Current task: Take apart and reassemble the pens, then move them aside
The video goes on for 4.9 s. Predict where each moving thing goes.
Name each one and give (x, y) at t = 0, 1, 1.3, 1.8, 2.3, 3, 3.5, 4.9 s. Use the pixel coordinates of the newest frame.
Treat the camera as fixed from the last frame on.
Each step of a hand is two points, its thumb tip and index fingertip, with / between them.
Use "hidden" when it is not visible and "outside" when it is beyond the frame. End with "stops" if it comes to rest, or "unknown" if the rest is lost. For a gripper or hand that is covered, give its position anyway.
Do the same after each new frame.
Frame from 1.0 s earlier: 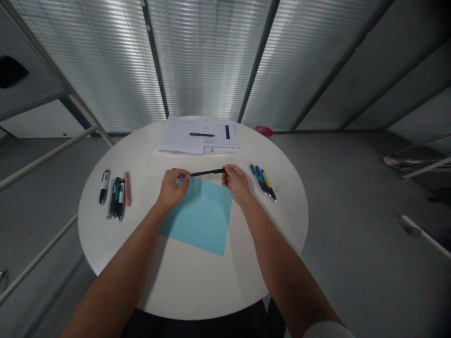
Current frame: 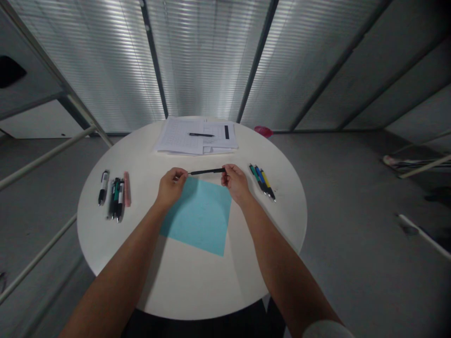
black pen barrel: (209, 171) (214, 167) (214, 170) (220, 170) stops
thin ink refill: (189, 173) (177, 169) (178, 169) (181, 172) (181, 172) (182, 172) (183, 172) (182, 168)
left hand: (186, 175)/(187, 175) (167, 167)/(165, 167) (168, 168)/(166, 167) (171, 168)/(170, 168) (171, 168)/(170, 168) (171, 168)/(169, 167) (173, 166)/(172, 168) (174, 166)/(173, 170)
right hand: (225, 165)/(224, 168) (231, 163)/(230, 166) (230, 163)/(229, 166) (234, 161)/(232, 163) (240, 159)/(235, 158) (238, 160)/(232, 157) (237, 159)/(231, 157) (242, 158)/(237, 155)

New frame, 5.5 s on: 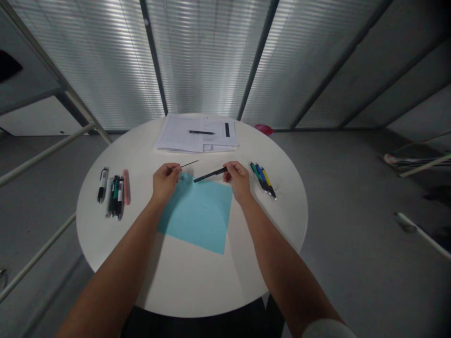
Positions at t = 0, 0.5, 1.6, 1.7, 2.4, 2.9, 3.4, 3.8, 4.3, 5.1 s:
black pen barrel: (211, 174) (206, 187) (206, 187) (206, 187) (206, 187) (206, 187) (206, 187) (206, 187) (209, 192) (217, 180)
thin ink refill: (187, 164) (196, 170) (206, 176) (206, 176) (199, 177) stops
left hand: (181, 168)/(180, 167) (187, 174)/(188, 172) (188, 181)/(190, 180) (190, 181)/(192, 180) (185, 174)/(187, 172) (150, 164)/(158, 160) (153, 166)/(159, 161) (153, 167)/(160, 161) (157, 167)/(161, 162) (161, 168)/(164, 162)
right hand: (229, 162)/(225, 167) (216, 173)/(215, 175) (220, 170)/(218, 173) (219, 171)/(217, 173) (217, 174)/(212, 171) (232, 161)/(228, 161) (233, 162)/(228, 163) (224, 170)/(221, 168) (219, 183)/(207, 184) (218, 181)/(212, 182)

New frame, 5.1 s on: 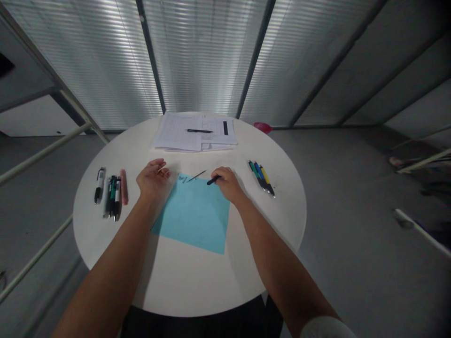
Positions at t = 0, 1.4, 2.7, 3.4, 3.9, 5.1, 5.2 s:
small pen spring: (185, 179) hidden hidden (184, 176) (175, 172) (191, 173) (192, 173)
left hand: (158, 167)/(162, 162) (192, 181)/(196, 179) (192, 180)/(195, 177) (191, 177)/(193, 175) (183, 167)/(178, 166) (193, 171)/(192, 173) (193, 171)/(193, 173)
right hand: (216, 180)/(211, 181) (214, 179)/(209, 180) (214, 179)/(208, 180) (214, 179)/(208, 180) (210, 177)/(208, 180) (202, 182)/(204, 183) (203, 182)/(204, 183)

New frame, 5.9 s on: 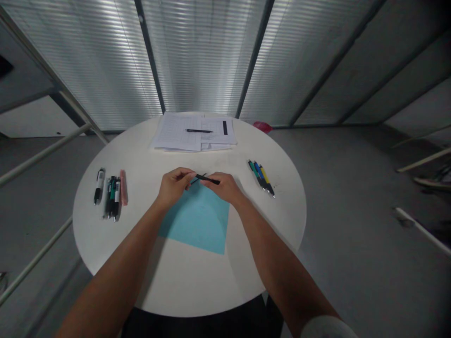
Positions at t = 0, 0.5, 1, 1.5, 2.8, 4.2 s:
black pen barrel: (208, 178) (208, 178) (208, 178) (215, 168) stops
thin ink refill: (198, 179) (198, 179) (198, 179) (198, 179) (200, 177) (197, 169)
left hand: (195, 173)/(194, 175) (194, 173)/(196, 173) (195, 175)/(193, 171) (188, 176)/(191, 173) (191, 182)/(190, 182) (189, 170)/(188, 167)
right hand: (201, 182)/(202, 184) (201, 182)/(202, 184) (202, 181)/(203, 184) (211, 170)/(209, 177) stops

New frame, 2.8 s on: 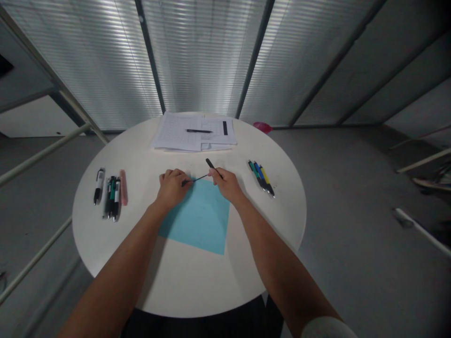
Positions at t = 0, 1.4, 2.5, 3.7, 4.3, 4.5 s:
black pen barrel: (214, 169) (215, 169) (213, 173) (211, 177) (224, 165) (227, 164)
thin ink refill: (200, 177) (198, 169) (187, 166) (193, 170) (218, 155) (222, 153)
left hand: (191, 182)/(190, 183) (190, 170)/(189, 167) (176, 161)/(177, 161) (181, 164)/(183, 163) (189, 180)/(189, 174) (188, 181)/(190, 178)
right hand: (211, 170)/(208, 177) (210, 172)/(212, 177) (211, 173)/(204, 164) (206, 179)/(198, 171) (221, 165)/(218, 156) (224, 164)/(222, 156)

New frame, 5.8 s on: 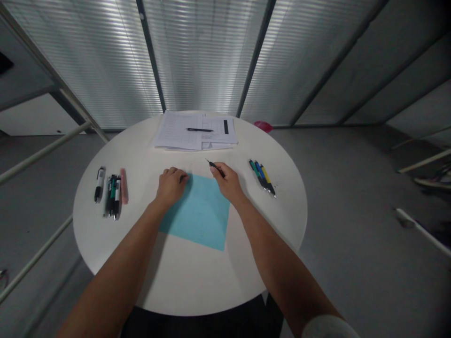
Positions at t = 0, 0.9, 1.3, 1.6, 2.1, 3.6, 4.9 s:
black pen barrel: (217, 169) (215, 171) (214, 172) (215, 171) (209, 177) (208, 180) (218, 169)
small pen spring: hidden (184, 170) (187, 169) (190, 168) (193, 170) (196, 175) hidden
left hand: (188, 177)/(188, 178) (185, 170)/(186, 170) (187, 171)/(188, 168) (189, 170)/(191, 167) (191, 167)/(192, 166) (196, 173)/(196, 178) (184, 176)/(185, 170)
right hand: (213, 168)/(209, 167) (210, 171)/(206, 169) (209, 172)/(206, 169) (210, 171)/(205, 162) (206, 178)/(197, 170) (204, 181)/(197, 175) (212, 169)/(209, 166)

